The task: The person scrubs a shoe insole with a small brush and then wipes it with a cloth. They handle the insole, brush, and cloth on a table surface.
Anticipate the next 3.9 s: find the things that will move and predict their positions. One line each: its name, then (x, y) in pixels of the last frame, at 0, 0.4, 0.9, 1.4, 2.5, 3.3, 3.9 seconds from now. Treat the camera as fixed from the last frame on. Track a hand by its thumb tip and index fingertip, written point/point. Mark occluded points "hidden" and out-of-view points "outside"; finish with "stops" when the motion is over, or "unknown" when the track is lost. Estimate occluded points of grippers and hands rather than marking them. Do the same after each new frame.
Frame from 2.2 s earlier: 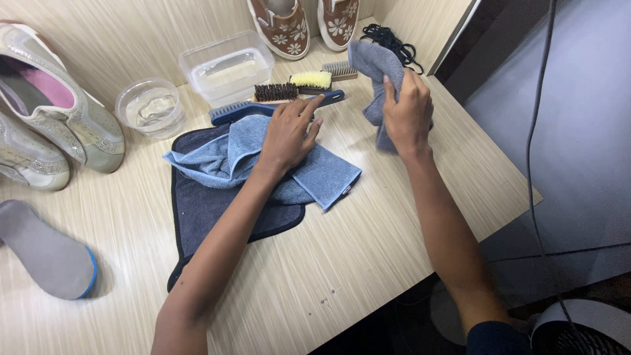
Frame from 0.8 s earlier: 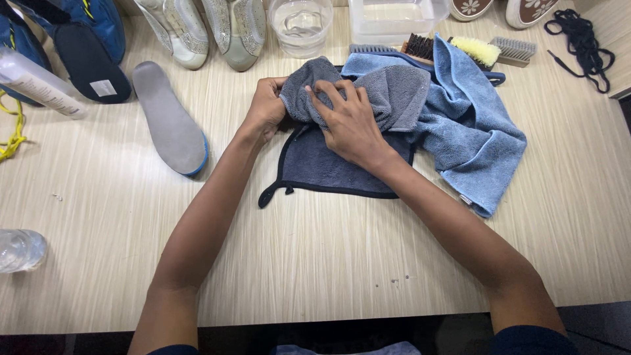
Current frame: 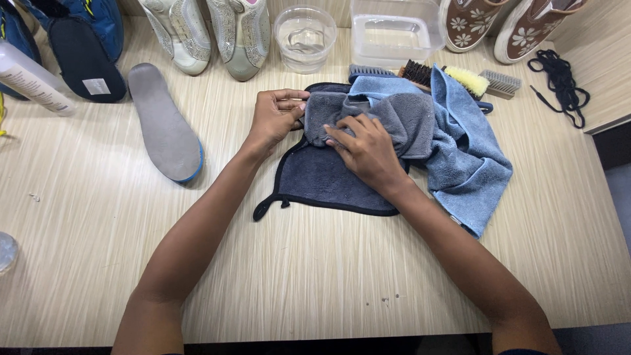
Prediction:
grey shoe insole: hidden (344, 117) (344, 118) (329, 122) (337, 110) (334, 108) (363, 94)
grey microfiber cloth: (373, 120) (412, 113) (406, 112) (385, 110) (444, 109) (401, 115) (375, 118)
dark navy towel with hanging loop: (333, 170) (333, 170) (333, 170) (333, 170) (333, 170) (333, 170) (351, 167)
left hand: (304, 110)/(311, 96) (314, 114)/(317, 103) (312, 115)/(317, 104) (313, 114)/(319, 98) (271, 101)/(284, 91) (326, 129)/(328, 120) (325, 141)/(324, 128)
right hand: (327, 138)/(329, 133) (356, 100)/(358, 93) (355, 95)/(354, 86) (337, 113)/(332, 94) (472, 110)/(484, 95) (374, 119)/(373, 110) (336, 118)/(334, 108)

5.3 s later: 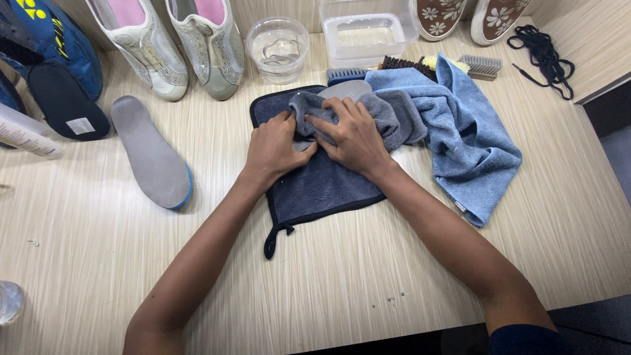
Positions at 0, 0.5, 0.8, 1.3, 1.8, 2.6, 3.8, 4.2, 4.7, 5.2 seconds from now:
grey shoe insole: (337, 97) (337, 97) (325, 116) (325, 115) (318, 124) (323, 118) (312, 129) (310, 131) (311, 131) (338, 97)
grey microfiber cloth: (363, 118) (361, 117) (384, 104) (387, 105) (376, 110) (380, 104) (366, 112) (367, 112) (368, 111) (364, 114)
right hand: (315, 133)/(310, 121) (314, 130)/(307, 119) (359, 107)/(348, 92) (358, 107)/(347, 91) (344, 110)/(332, 100) (349, 106)/(341, 88) (329, 123)/(316, 112) (327, 125)/(314, 114) (326, 124)/(313, 113) (321, 133)/(309, 122)

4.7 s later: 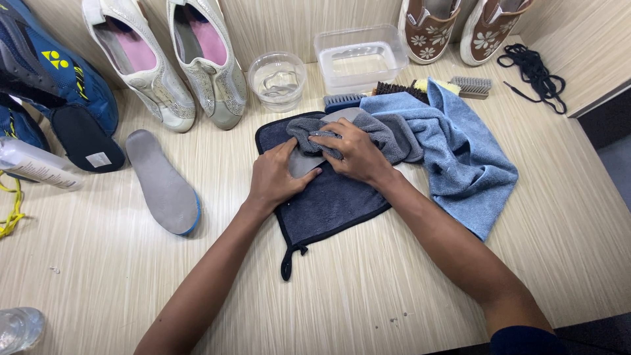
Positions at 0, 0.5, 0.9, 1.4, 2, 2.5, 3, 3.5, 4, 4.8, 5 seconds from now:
grey shoe insole: (310, 158) (334, 124) (336, 123) (334, 125) (312, 152) (315, 149) (312, 147) (313, 148) (322, 144) (317, 150) (308, 162)
grey microfiber cloth: (363, 136) (359, 139) (358, 139) (357, 142) (369, 136) (370, 131) (373, 130) (372, 132) (390, 129) (351, 149) (358, 145)
left hand: (320, 171)/(298, 139) (321, 172)/(300, 148) (318, 173)/(298, 148) (315, 174)/(296, 151) (319, 170)/(299, 136) (318, 169)/(300, 136) (318, 169)/(299, 134) (318, 169)/(298, 135) (312, 171)/(296, 131) (291, 154)/(304, 142) (292, 160)/(301, 143)
right hand: (323, 150)/(311, 140) (320, 159)/(307, 149) (323, 157)/(309, 147) (321, 162)/(310, 152) (331, 141)/(322, 131) (336, 134)/(327, 121) (336, 137)/(330, 121) (333, 137)/(327, 128) (359, 131)/(354, 115) (319, 167)/(304, 161) (323, 164)/(307, 158)

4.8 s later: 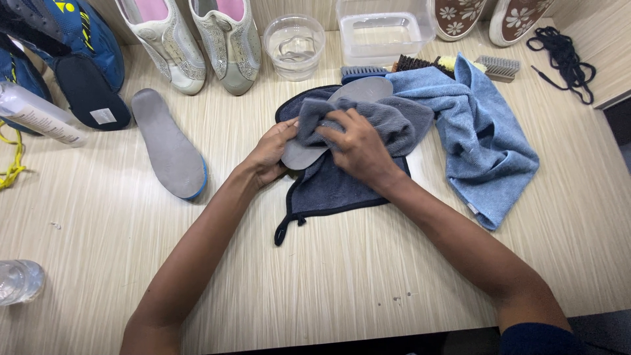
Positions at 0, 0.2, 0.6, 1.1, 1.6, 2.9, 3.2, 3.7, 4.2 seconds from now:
grey shoe insole: (330, 123) (321, 135) (351, 103) (331, 124) (327, 126) (344, 117) (338, 125) (319, 141) (331, 130)
grey microfiber cloth: (369, 122) (376, 118) (358, 137) (398, 96) (393, 93) (418, 88) (404, 91) (386, 102) (399, 89)
left hand: (304, 124)/(317, 114) (305, 131)/(314, 115) (304, 130)/(313, 110) (304, 128)/(315, 113) (305, 125)/(314, 108) (315, 128)/(324, 113) (313, 130)/(323, 117) (308, 126)/(310, 110) (317, 138)/(313, 116)
right hand: (333, 139)/(318, 131) (337, 137)/(321, 129) (305, 185)/(293, 174) (359, 103)/(359, 99) (364, 112)/(363, 109) (383, 101)/(375, 87) (370, 107)/(355, 93) (338, 132)/(336, 111) (365, 98)/(360, 82)

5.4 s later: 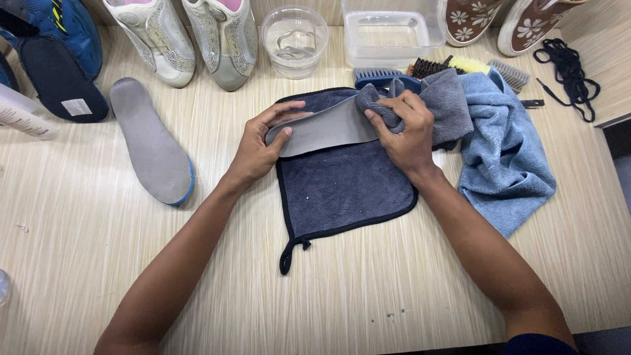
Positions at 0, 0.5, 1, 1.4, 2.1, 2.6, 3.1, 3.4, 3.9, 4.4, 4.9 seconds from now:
grey shoe insole: (335, 125) (330, 134) (334, 134) (333, 134) (315, 146) (309, 150) (310, 148) (316, 143) (313, 145) (312, 140) (318, 135)
grey microfiber cloth: (424, 106) (418, 110) (424, 105) (425, 109) (403, 132) (404, 128) (407, 128) (412, 129) (415, 128) (419, 124) (418, 123)
left hand: (294, 129)/(306, 101) (307, 142)/(313, 112) (309, 141)/(314, 113) (309, 143)/(314, 115) (303, 134)/(313, 111) (304, 136)/(313, 112) (305, 135)/(315, 110) (304, 134)/(316, 110) (312, 130)/(324, 121) (315, 122)/(324, 117) (314, 116)/(325, 113)
right hand: (367, 107)/(376, 105) (344, 129)/(349, 126) (354, 117)/(355, 118) (356, 118)/(355, 116) (321, 142)/(318, 136) (323, 141)/(319, 140) (326, 139)/(323, 139) (326, 136)/(324, 133) (323, 141)/(326, 136) (325, 144)/(326, 129) (332, 144)/(334, 129)

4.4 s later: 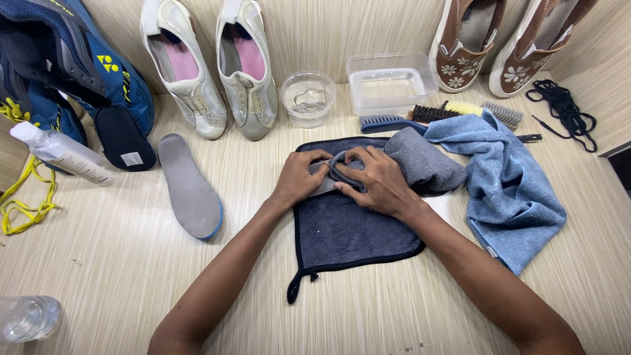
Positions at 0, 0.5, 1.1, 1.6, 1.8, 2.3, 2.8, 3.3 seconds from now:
grey shoe insole: (325, 179) (330, 175) (337, 173) (351, 171) (352, 171) (361, 159) (352, 133) (347, 136)
grey microfiber cloth: (416, 162) (415, 161) (420, 163) (451, 156) (467, 160) (443, 186) stops
left hand: (327, 164)/(335, 159) (326, 159)/(336, 156) (326, 161)/(335, 157) (326, 161)/(329, 157) (323, 160)/(326, 159) (322, 153)/(324, 159) (292, 132)/(299, 127) (293, 134)/(292, 120)
right hand: (336, 182)/(336, 169) (342, 182)/(344, 169) (343, 182)/(361, 186) (400, 157)/(392, 152) (414, 175)/(406, 164) (395, 147)/(390, 125) (408, 113)/(401, 107) (390, 131)/(394, 111)

